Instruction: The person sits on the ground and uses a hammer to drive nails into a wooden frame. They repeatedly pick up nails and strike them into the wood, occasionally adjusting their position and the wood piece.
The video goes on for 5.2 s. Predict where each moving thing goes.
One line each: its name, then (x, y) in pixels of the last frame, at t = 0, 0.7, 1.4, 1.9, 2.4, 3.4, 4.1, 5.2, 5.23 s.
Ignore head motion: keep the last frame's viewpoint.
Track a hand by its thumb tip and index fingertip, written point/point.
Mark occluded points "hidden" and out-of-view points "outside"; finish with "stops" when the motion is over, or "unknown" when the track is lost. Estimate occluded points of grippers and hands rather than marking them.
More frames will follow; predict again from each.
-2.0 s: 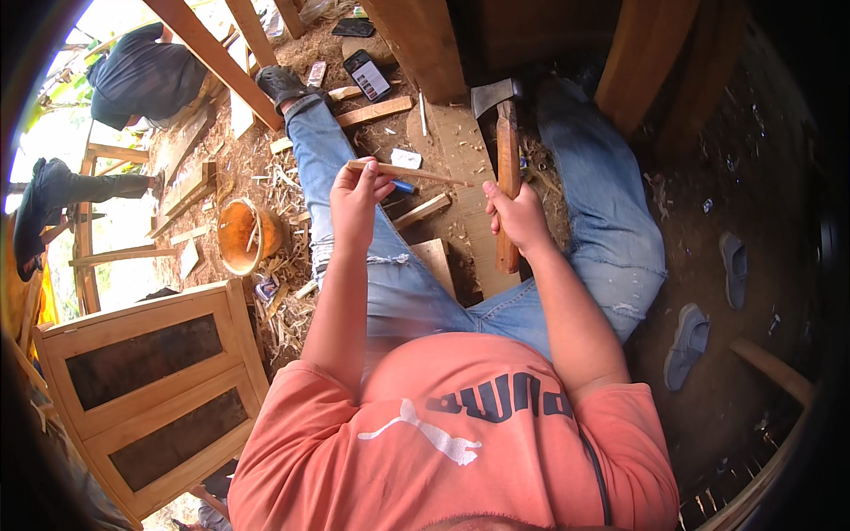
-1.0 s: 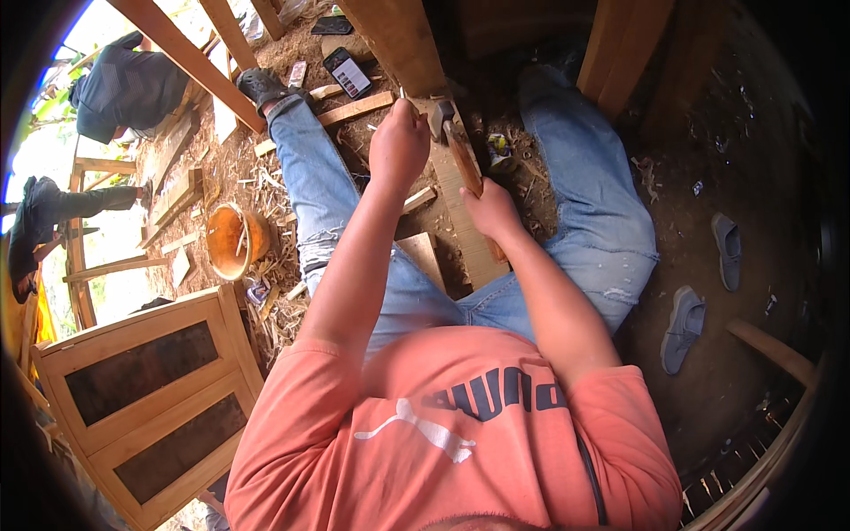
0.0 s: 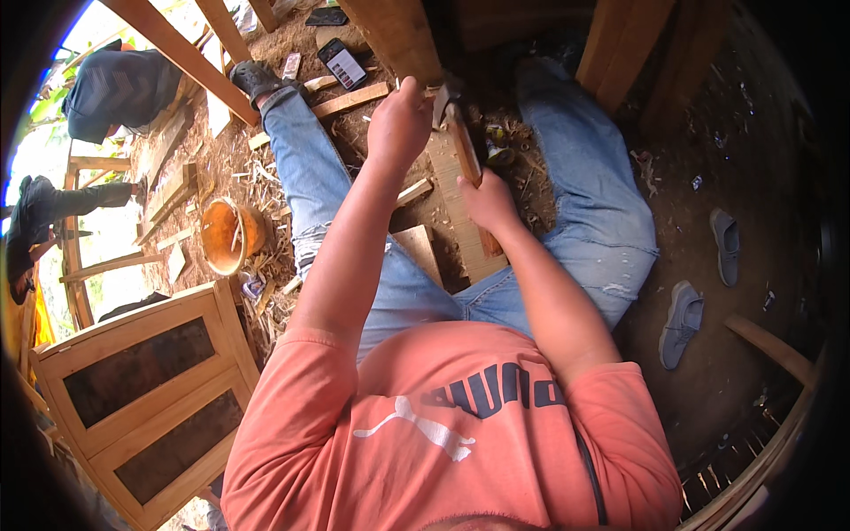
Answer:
thin wooden stick: (425, 106) (420, 106) (416, 107) (413, 106) (414, 111) (407, 109) (406, 111) (410, 102) (410, 102)
left hand: (432, 99)/(413, 97) (431, 100)/(412, 99) (420, 97)/(400, 99) (417, 98)/(397, 101) (415, 99)/(397, 104) (413, 98)/(393, 103) (407, 96)/(388, 103) (417, 95)/(403, 91) (417, 95)/(404, 91)

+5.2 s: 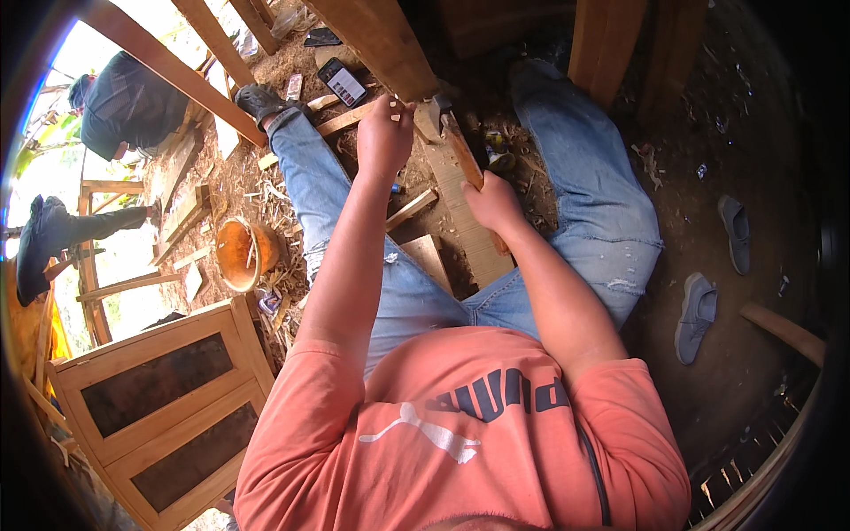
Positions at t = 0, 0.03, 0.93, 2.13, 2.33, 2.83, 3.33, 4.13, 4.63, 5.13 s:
hatchet with wooden handle: (471, 171) (471, 171) (459, 168) (462, 172) (469, 180) (474, 179) (478, 186) (470, 201) stops
thin wooden stick: (406, 117) (406, 117) (410, 123) (408, 127) (409, 126) (394, 156) (408, 188) (435, 191) (436, 191) (426, 152)
left hand: (412, 109)/(399, 107) (412, 109)/(400, 107) (408, 118)/(400, 117) (399, 125)/(395, 123) (400, 125)/(395, 124) (350, 149)/(350, 135) (367, 163)/(375, 149) (413, 163)/(420, 167) (448, 192)/(443, 174) (408, 150)/(405, 136)
right hand: (463, 184)/(473, 184) (464, 185)/(474, 184) (453, 183)/(463, 185) (457, 191)/(469, 190) (462, 194)/(473, 193) (462, 187)/(468, 193) (469, 204)/(489, 199) (437, 202)/(437, 190) (453, 188)/(451, 176) (462, 219)/(487, 206)

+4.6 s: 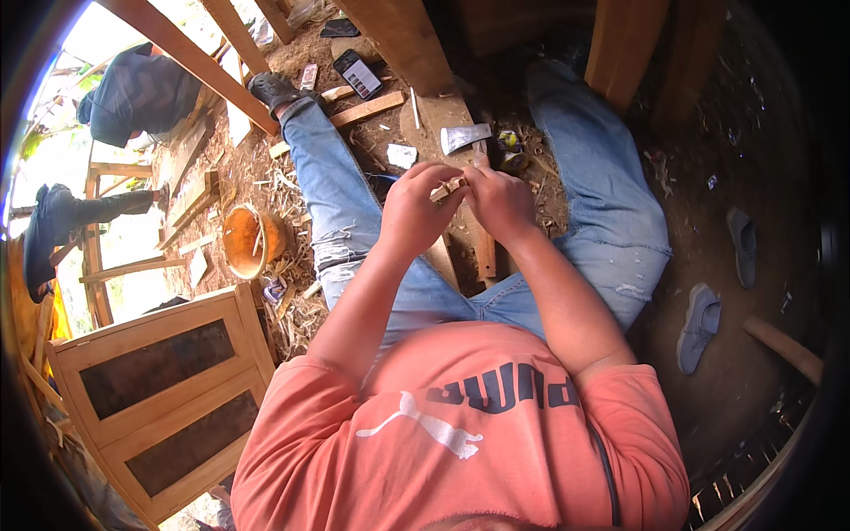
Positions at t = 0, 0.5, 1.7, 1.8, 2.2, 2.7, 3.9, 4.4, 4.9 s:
hatchet with wooden handle: (482, 199) (485, 198) (496, 163) (488, 177) (487, 178) (492, 181) (488, 172) (488, 173) (511, 185)
thin wooden stick: (449, 187) (441, 147) (436, 141) (439, 140) (436, 140) (434, 140) (436, 140) stops
left hand: (461, 189)/(457, 170) (423, 145)/(421, 131) (430, 127)/(425, 129) (431, 127)/(427, 130) (428, 130)/(425, 128) (422, 133)/(420, 126) (428, 135)/(423, 130) (424, 132)/(420, 127) (432, 132)/(425, 126)
right hand: (466, 185)/(465, 172) (473, 216)/(497, 205) (496, 198)/(514, 168) (493, 204)/(509, 176) (491, 205)/(506, 177) (489, 204)/(506, 179) (487, 203)/(504, 171) (488, 203)/(505, 175) (501, 194)/(502, 181)

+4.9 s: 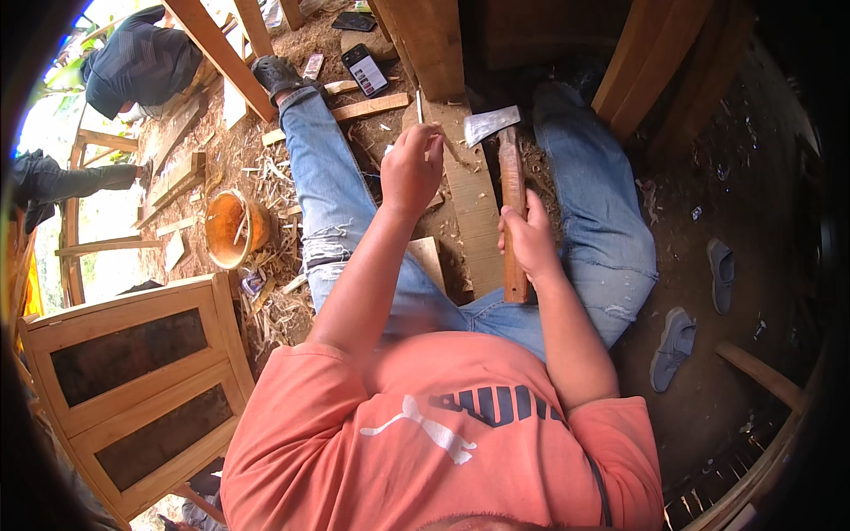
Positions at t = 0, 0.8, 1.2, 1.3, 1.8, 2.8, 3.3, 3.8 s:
hatchet with wooden handle: (513, 199) (511, 189) (506, 187) (494, 198) (490, 188) stops
right hand: (502, 207)/(502, 194) (505, 210)/(500, 180) (503, 207)/(499, 178) (496, 208)/(493, 182) (490, 203)/(488, 173) stops

